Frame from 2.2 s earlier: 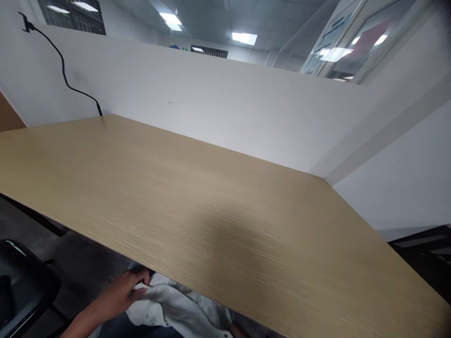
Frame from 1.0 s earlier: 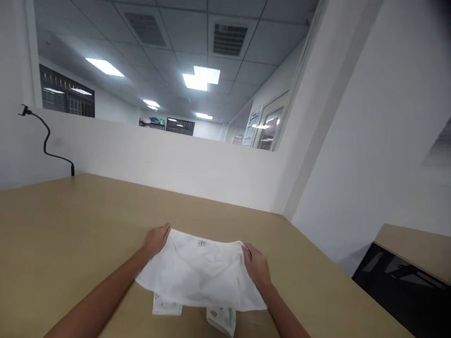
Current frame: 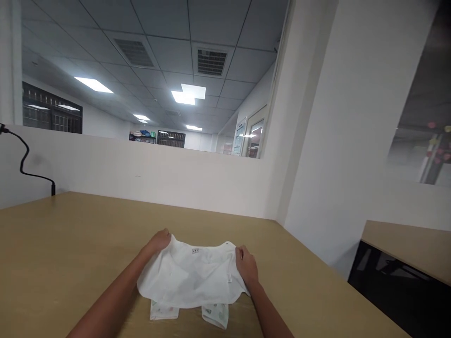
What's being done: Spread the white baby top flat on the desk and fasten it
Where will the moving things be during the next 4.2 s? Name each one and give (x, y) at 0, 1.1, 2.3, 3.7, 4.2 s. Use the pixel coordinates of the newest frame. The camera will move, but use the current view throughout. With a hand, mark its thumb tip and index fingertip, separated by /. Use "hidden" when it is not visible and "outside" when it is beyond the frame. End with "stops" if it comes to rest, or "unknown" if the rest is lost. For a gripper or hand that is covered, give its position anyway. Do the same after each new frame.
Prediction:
white patterned baby top: (194, 277) (189, 282) (189, 273) (191, 274) (190, 268)
left hand: (171, 233)/(171, 238) (165, 262)/(167, 264) (148, 259)/(154, 253) (147, 262)/(148, 257) (152, 262)/(151, 252)
right hand: (239, 248)/(238, 255) (209, 243)/(203, 244) (231, 284)/(228, 277) (235, 270)/(232, 263) (207, 289)/(206, 294)

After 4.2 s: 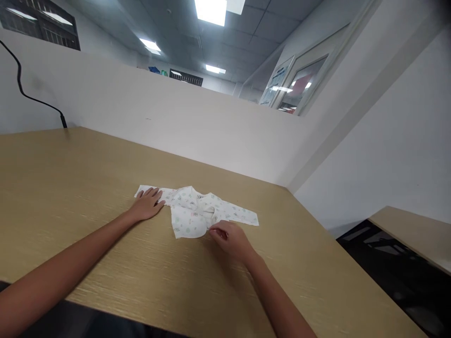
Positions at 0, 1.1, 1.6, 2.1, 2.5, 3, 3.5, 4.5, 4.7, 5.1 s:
white patterned baby top: (199, 212) (199, 214) (198, 216) (197, 216) (195, 219) (195, 218) (193, 224) stops
right hand: (215, 231)/(213, 234) (229, 224)/(230, 236) (206, 243)/(205, 240) (211, 229)/(204, 230) (207, 245)/(202, 241) (200, 246)/(199, 247) (208, 246)/(207, 249) (204, 238)/(204, 235) (205, 236)/(204, 237) (205, 252)/(203, 255)

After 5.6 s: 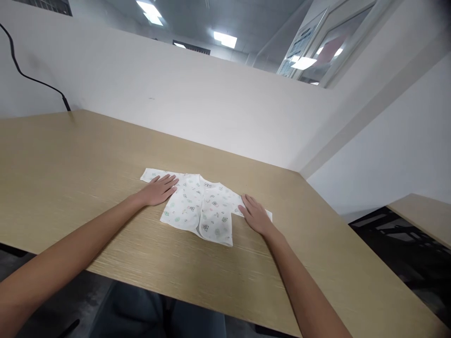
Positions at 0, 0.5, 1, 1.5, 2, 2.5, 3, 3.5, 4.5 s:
left hand: (175, 188)/(179, 180) (197, 201)/(199, 190) (200, 220)/(205, 199) (205, 219)/(207, 197) (204, 220)/(206, 200) (192, 197)/(194, 185) (171, 182)/(170, 173) (178, 188)/(180, 181) unknown
right hand: (241, 206)/(243, 196) (224, 201)/(222, 189) (210, 216)/(214, 200) (213, 208)/(208, 206) (206, 216)/(209, 200) (219, 211)/(220, 196) (247, 204)/(253, 197) (230, 206)/(225, 206) (223, 211)/(221, 214)

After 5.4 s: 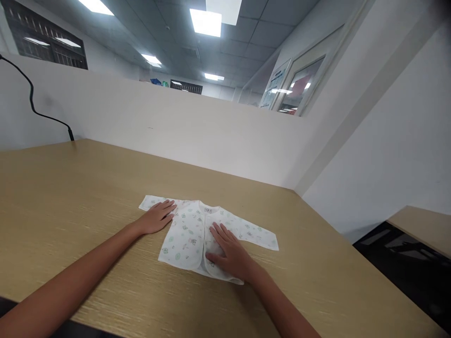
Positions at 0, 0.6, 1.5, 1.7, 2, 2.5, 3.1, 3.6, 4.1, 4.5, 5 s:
left hand: (174, 215)/(177, 206) (175, 215)/(177, 206) (175, 214)/(177, 205) (175, 214)/(177, 205) (175, 214)/(177, 205) (173, 209)/(176, 205) (197, 231)/(199, 216) (201, 239)/(202, 219) (186, 216)/(186, 204) (173, 209)/(170, 198) (169, 208)/(166, 198)
right hand: (208, 255)/(210, 227) (204, 271)/(202, 273) (235, 308)/(228, 305) (238, 311)/(229, 300) (244, 314)/(237, 290) (235, 299)/(233, 288) (207, 233)/(209, 218) (203, 234)/(208, 218) (223, 225)/(228, 214) (239, 225)/(246, 216) (248, 224)/(252, 218)

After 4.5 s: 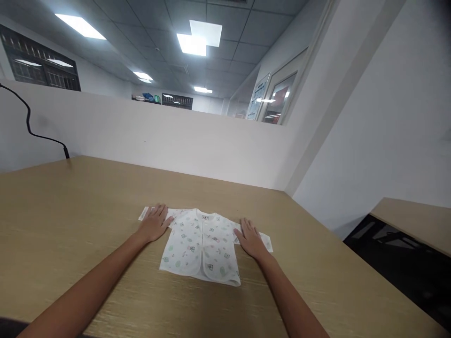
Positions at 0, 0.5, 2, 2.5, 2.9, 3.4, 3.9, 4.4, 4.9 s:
left hand: (172, 219)/(168, 209) (168, 218)/(164, 209) (173, 207)/(188, 211) (182, 216)/(198, 226) (203, 252)/(210, 241) (201, 263)/(215, 245) (201, 262)/(215, 249) (201, 261)/(214, 250) (199, 258)/(212, 256)
right hand: (235, 230)/(241, 220) (243, 228)/(247, 221) (242, 218)/(221, 212) (244, 219)/(218, 211) (239, 220)/(213, 212) (232, 223)/(206, 216) stops

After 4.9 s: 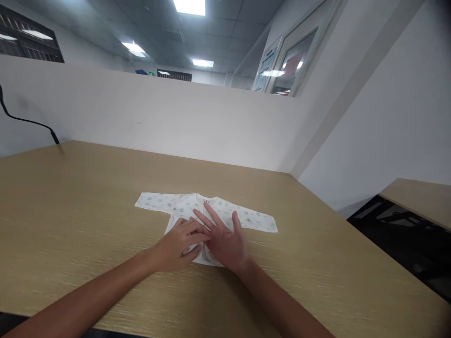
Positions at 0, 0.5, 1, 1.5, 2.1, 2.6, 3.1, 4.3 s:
left hand: (198, 245)/(212, 242) (199, 247)/(214, 241) (200, 248)/(204, 252) (192, 225)/(178, 238) (166, 203)/(159, 214) (165, 205)/(158, 215) stops
right hand: (235, 208)/(205, 203) (236, 208)/(206, 203) (219, 212)/(216, 228) (233, 203)/(232, 217) (253, 202)/(247, 206) (253, 207)/(249, 213) (261, 206)/(260, 215) (241, 214)/(241, 216)

